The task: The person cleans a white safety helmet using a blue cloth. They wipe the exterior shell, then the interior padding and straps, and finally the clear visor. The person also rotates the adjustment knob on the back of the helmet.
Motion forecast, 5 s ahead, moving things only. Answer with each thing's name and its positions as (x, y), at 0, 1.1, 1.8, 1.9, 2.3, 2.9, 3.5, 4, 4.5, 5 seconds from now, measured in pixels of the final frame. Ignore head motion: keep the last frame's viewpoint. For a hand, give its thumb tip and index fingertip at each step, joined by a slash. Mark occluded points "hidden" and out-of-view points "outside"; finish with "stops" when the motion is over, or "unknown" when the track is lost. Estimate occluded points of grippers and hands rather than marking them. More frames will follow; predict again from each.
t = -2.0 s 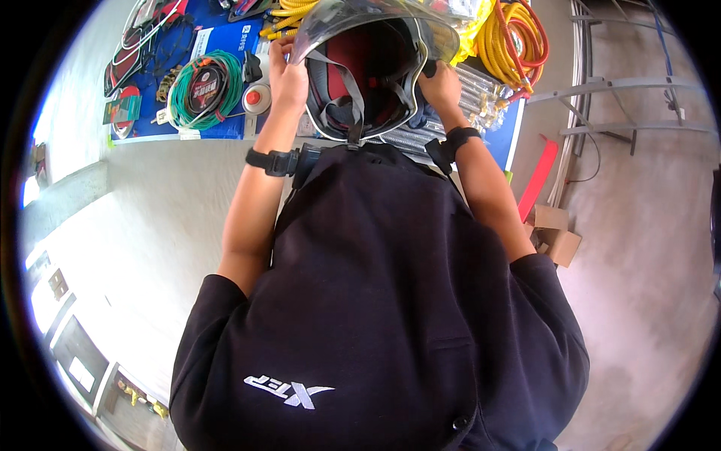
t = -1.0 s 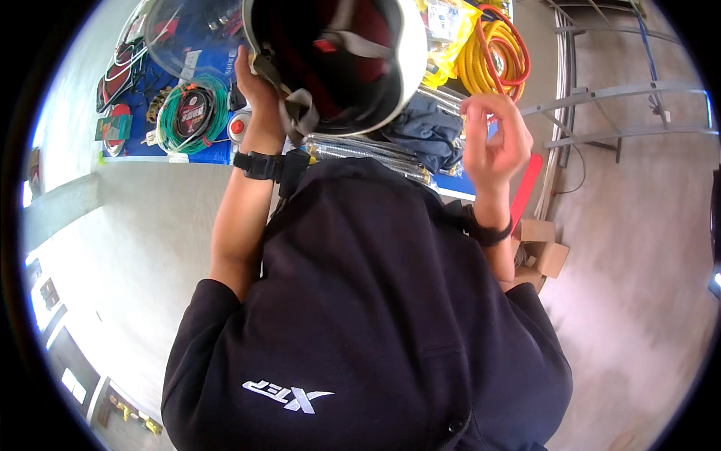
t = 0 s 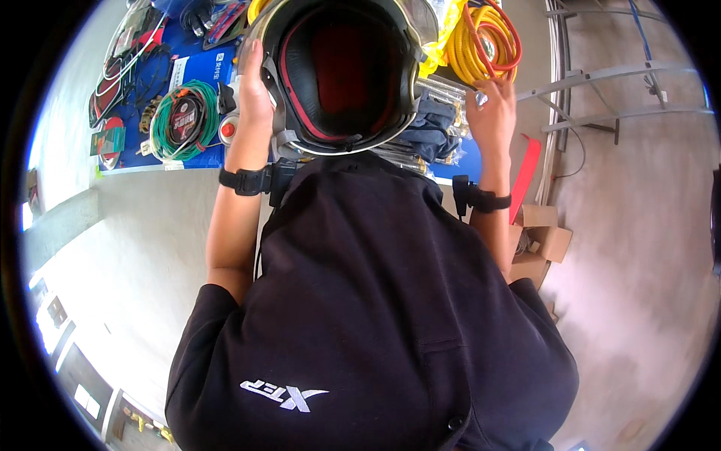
white helmet with clear visor: (341, 70) (322, 54) (323, 71) (323, 75) (337, 71) (352, 55) (359, 69) (354, 23) (349, 76) (331, 82)
dark blue cloth: (430, 127) (469, 145) (489, 130) (477, 135) (480, 127) (352, 125) (330, 120) (354, 59) (340, 117) (434, 114)
left hand: (251, 45)/(268, 30) (233, 42)/(244, 29) (197, 61)/(240, 26) (196, 64)/(236, 28) (237, 35)/(247, 21) (287, 40)/(273, 23) (291, 45)/(292, 35) (260, 13)/(265, 2) (307, 44)/(298, 41) (308, 47)/(291, 36)
right hand: (470, 94)/(476, 87) (518, 147)/(509, 135) (571, 172)/(560, 124) (541, 141)/(534, 111) (472, 127)/(486, 99) (353, 134)/(345, 104) (336, 114)/(331, 113) (354, 68)/(367, 40) (334, 89)/(321, 96) (465, 106)/(442, 91)

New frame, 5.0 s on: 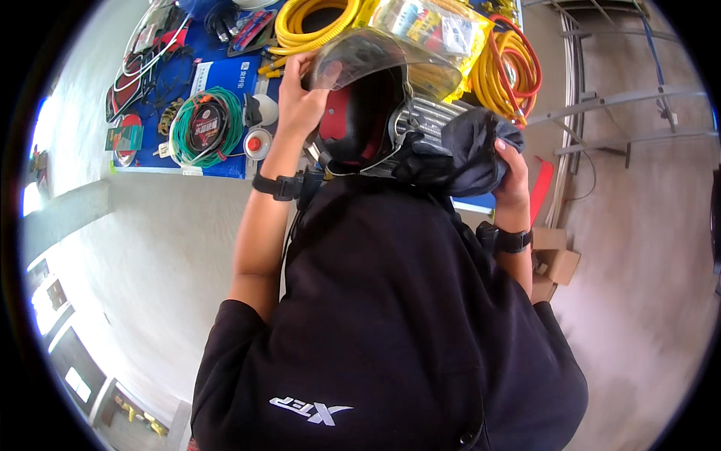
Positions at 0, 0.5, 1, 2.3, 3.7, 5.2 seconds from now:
white helmet with clear visor: (360, 104) (389, 109) (391, 122) (379, 126) (363, 116) (376, 107)
dark blue cloth: (467, 152) (406, 136) (391, 175) (394, 160) (361, 136) (370, 146)
left hand: (340, 67)/(322, 54) (399, 83)/(393, 54) (385, 77)/(379, 52) (359, 74)/(355, 52) (332, 70)/(335, 49) (344, 71)/(343, 49)
right hand: (491, 138)/(468, 121) (370, 120)/(370, 101) (350, 155)/(352, 147) (383, 91)/(381, 86) (347, 81)/(354, 74) (335, 98)/(328, 97)

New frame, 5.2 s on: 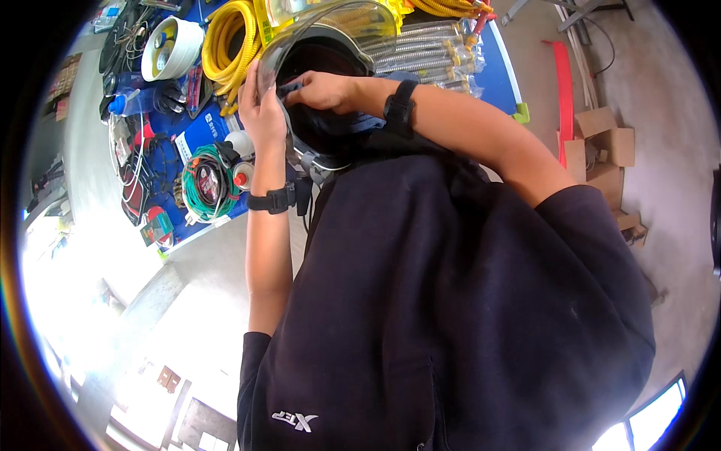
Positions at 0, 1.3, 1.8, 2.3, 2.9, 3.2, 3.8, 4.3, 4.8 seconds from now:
white helmet with clear visor: (321, 85) (328, 91) (333, 89) (328, 90) (329, 91) (332, 91) (337, 86) (333, 89) (341, 95)
dark blue cloth: (344, 120) (382, 88) (369, 121) (353, 121) (361, 122) (362, 111) (363, 112) (403, 91) (369, 101)
left hand: (269, 77)/(257, 61) (271, 76)/(260, 58) (280, 76)/(269, 56) (273, 74)/(264, 58) (275, 79)/(263, 60) (277, 76)/(267, 59) (295, 68)/(276, 52) (286, 76)/(271, 55) (304, 60)/(280, 48)
right hand: (282, 101)/(280, 103) (305, 95)/(302, 72) (316, 113)/(329, 108) (294, 109)/(294, 98) (314, 101)/(315, 104) (322, 56)/(317, 62) (305, 97)/(300, 95) (414, 59)/(408, 63) (351, 67)/(341, 38)

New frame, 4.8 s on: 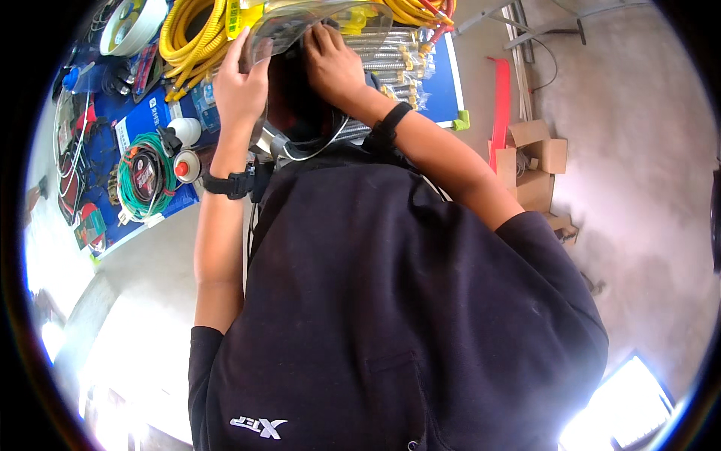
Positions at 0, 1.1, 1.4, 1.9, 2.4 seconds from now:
white helmet with clear visor: (299, 85) (291, 81) (253, 76) (190, 56) (193, 56)
dark blue cloth: (321, 96) (340, 111) (399, 91) (363, 90) (377, 90)
left hand: (270, 44)/(248, 29) (246, 56)/(237, 37) (176, 75)/(175, 66) (90, 91)/(95, 83) (99, 88)/(95, 86)
right hand: (309, 60)/(307, 30) (325, 82)/(326, 88) (442, 56)/(423, 53) (357, 104)/(344, 86) (371, 99)/(369, 89)

